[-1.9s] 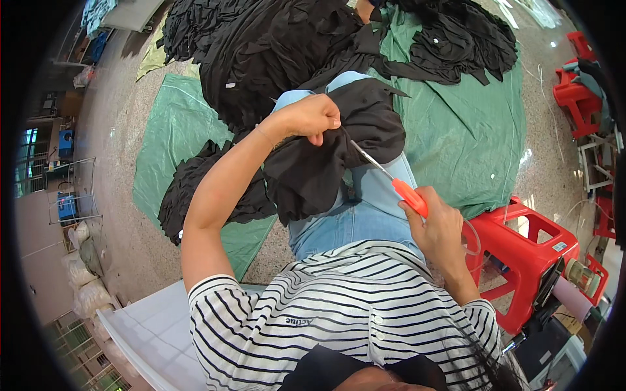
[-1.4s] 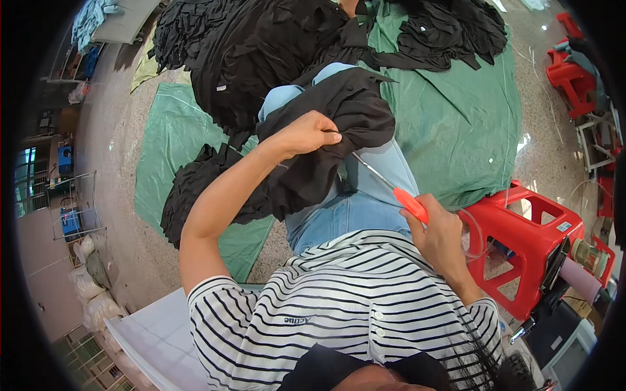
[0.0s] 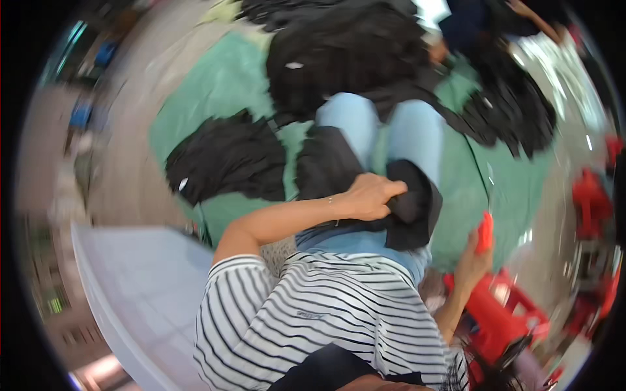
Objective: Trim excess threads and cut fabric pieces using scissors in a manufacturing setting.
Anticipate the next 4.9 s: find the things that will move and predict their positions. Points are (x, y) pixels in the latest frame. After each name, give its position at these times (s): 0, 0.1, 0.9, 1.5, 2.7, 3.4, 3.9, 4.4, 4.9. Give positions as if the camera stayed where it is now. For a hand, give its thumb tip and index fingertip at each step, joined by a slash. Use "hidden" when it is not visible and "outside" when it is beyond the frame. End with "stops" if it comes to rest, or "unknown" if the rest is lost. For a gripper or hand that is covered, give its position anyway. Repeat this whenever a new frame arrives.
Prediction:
orange-handled tool with metal nozzle: (485, 230) (495, 226) (478, 189) (443, 225) (447, 212) (488, 216) (481, 195) (565, 241) (599, 294)
black garment: (367, 191) (364, 174) (207, 162) (215, 151) stops
bundle of black garments: (347, 59) (347, 59) (347, 59) (347, 59) (297, 30) (371, 105) (383, 164) (375, 177) (375, 177)
black garment: hidden hidden hidden hidden hidden hidden (390, 168) (438, 158) (379, 144)
left hand: (388, 203)/(399, 183) (358, 173)/(356, 149) (201, 136)/(200, 127) (378, 27)/outside (258, 16)/(269, 7) (347, 155)/(358, 118) (346, 192)/(347, 180) (370, 168)/(382, 146) (141, 73)/(163, 4)
right hand: (477, 230)/(483, 228) (484, 229)/(492, 223) (469, 190)/(477, 188) (436, 222)/(455, 217) (440, 209)/(457, 201) (478, 215)/(494, 211) (470, 194)/(487, 189) (538, 217)/(564, 213) (589, 256)/(608, 253)

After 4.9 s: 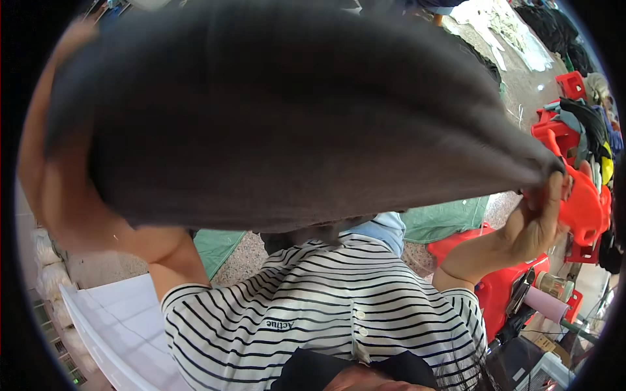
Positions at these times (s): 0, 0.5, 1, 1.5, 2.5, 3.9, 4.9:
orange-handled tool with metal nozzle: (581, 200) (432, 108) (416, 188) (420, 183) (412, 169) (430, 228) (454, 218)
black garment: (293, 122) (339, 162) (339, 172) (339, 169) (329, 170) (332, 173) (329, 156)
left hand: (109, 108)/(117, 54) (320, 117)/(323, 110) (365, 133)/(367, 128) (369, 123)/(370, 119) (359, 117)/(358, 116) (370, 171)/(370, 162) (363, 209)/(385, 184)
right hand: (554, 169)/(576, 161) (422, 117)/(433, 97) (406, 195)/(419, 192) (410, 189)/(423, 194) (405, 175)/(420, 184) (419, 230)/(432, 228) (443, 218)/(450, 216)

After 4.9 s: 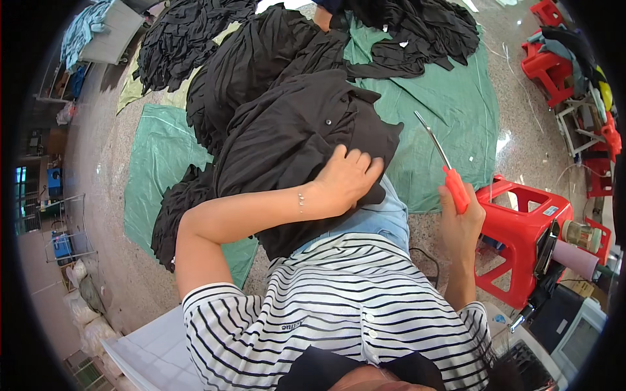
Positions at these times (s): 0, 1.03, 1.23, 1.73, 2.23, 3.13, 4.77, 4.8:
orange-handled tool with metal nozzle: (455, 186) (451, 123) (442, 108) (430, 131) (418, 129) (385, 196) (398, 166) (398, 166)
black garment: (308, 152) (155, 235) (148, 262) (191, 217) stops
black garment: hidden (312, 167) (312, 167) (312, 167) (325, 161) (314, 166) stops
left hand: (356, 197)/(372, 166) (74, 278)/(74, 274) (63, 298)/(57, 294) (201, 180)/(197, 172) (328, 208)/(318, 184) (272, 233)/(254, 218) (335, 121)/(333, 113) (334, 120)/(332, 112)
right hand: (442, 188)/(450, 185) (436, 127)/(444, 118) (427, 114)/(436, 105) (422, 138)/(432, 137) (407, 138)/(412, 131) (377, 218)/(382, 173) (394, 173)/(411, 167) (393, 174)/(410, 170)

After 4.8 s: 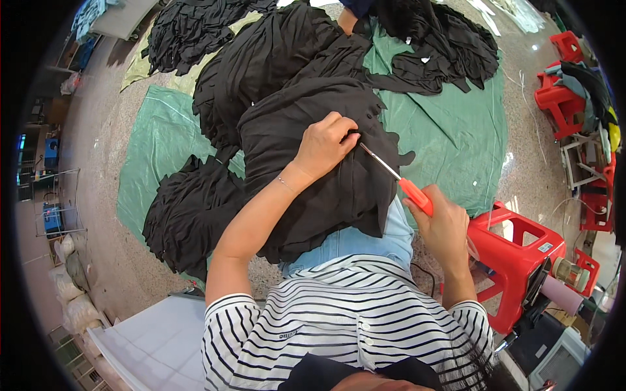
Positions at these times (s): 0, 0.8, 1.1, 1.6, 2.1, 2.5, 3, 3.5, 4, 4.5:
orange-handled tool with metal nozzle: (413, 194) (416, 198) (411, 197) (427, 183) (416, 178) (411, 171) (424, 164) (420, 208) (443, 209) (420, 212)
black garment: (328, 176) (328, 178) (327, 177) (331, 173) (328, 174) (325, 173) (331, 172) (322, 164) (320, 155) (334, 176)
left hand: (353, 136)/(352, 128) (351, 142)/(350, 131) (349, 135)/(352, 128) (363, 117)/(366, 109) (353, 121)/(352, 118) (348, 120)/(349, 114) (356, 117)/(357, 111) (350, 215)/(348, 208) (394, 158)/(395, 149) (370, 144)/(369, 129)
right hand: (407, 202)/(424, 199) (408, 207)/(423, 199) (405, 207)/(421, 202) (419, 191)/(435, 190) (411, 186)/(427, 188) (404, 180)/(421, 184) (418, 170)/(431, 172) (408, 213)/(421, 205) (430, 210)/(443, 203) (409, 217)/(426, 212)

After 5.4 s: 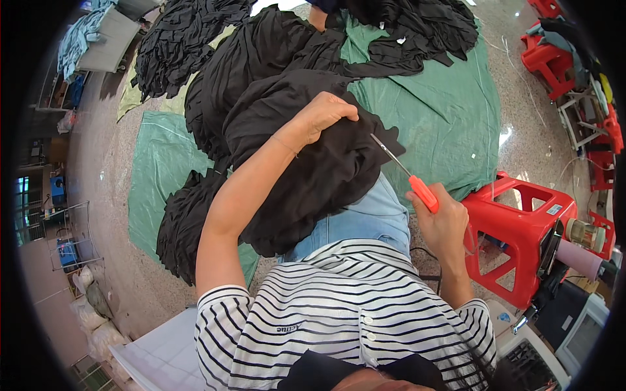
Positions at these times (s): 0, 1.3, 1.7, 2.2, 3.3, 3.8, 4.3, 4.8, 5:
orange-handled tool with metal nozzle: (421, 191) (447, 154) (433, 130) (428, 139) (487, 134) (499, 112) outside (431, 141) (417, 155)
black garment: (313, 161) (193, 186) (148, 266) (193, 229) stops
black garment: hidden (319, 156) (319, 156) (319, 156) (328, 159) (334, 148) (188, 108) (300, 167) (306, 166)
left hand: (355, 117)/(354, 121) (130, 197)/(123, 186) (78, 310)/(70, 313) (221, 184)/(217, 176) (218, 198)/(204, 186) (235, 169)/(226, 154) unknown
right hand: (411, 195)/(426, 195) (430, 156)/(438, 152) (419, 134)/(431, 129) (418, 144)/(429, 136) (468, 139)/(486, 118) (471, 115)/(493, 94) outside (419, 150)/(425, 132) (407, 160)/(419, 134)

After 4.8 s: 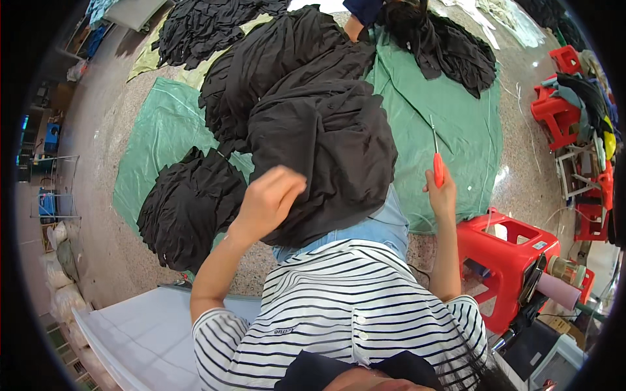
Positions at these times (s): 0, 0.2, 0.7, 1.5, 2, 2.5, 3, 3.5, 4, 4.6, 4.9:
orange-handled tool with metal nozzle: (438, 166) (427, 175) (373, 102) (431, 121) (407, 173) (424, 177) (423, 174) (395, 161) (396, 152) (409, 149) (407, 148)
left hand: (300, 189)/(299, 185) (340, 148)/(343, 137) (323, 119)/(331, 114) (360, 165)/(367, 138) (384, 169)/(377, 133) (380, 170)/(375, 139) (338, 112)/(339, 100) (329, 107)/(328, 101) (336, 115)/(334, 106) (347, 107)/(349, 99) (346, 102)/(347, 95)
right hand: (426, 172)/(434, 157) (417, 178)/(432, 157) (365, 121)/(377, 81) (427, 131)/(435, 112) (405, 181)/(422, 182) (418, 183)/(435, 187) (412, 179)/(424, 176) (386, 168)/(400, 165) (386, 159)/(402, 160) (400, 154)/(414, 157) (400, 151)/(414, 155)

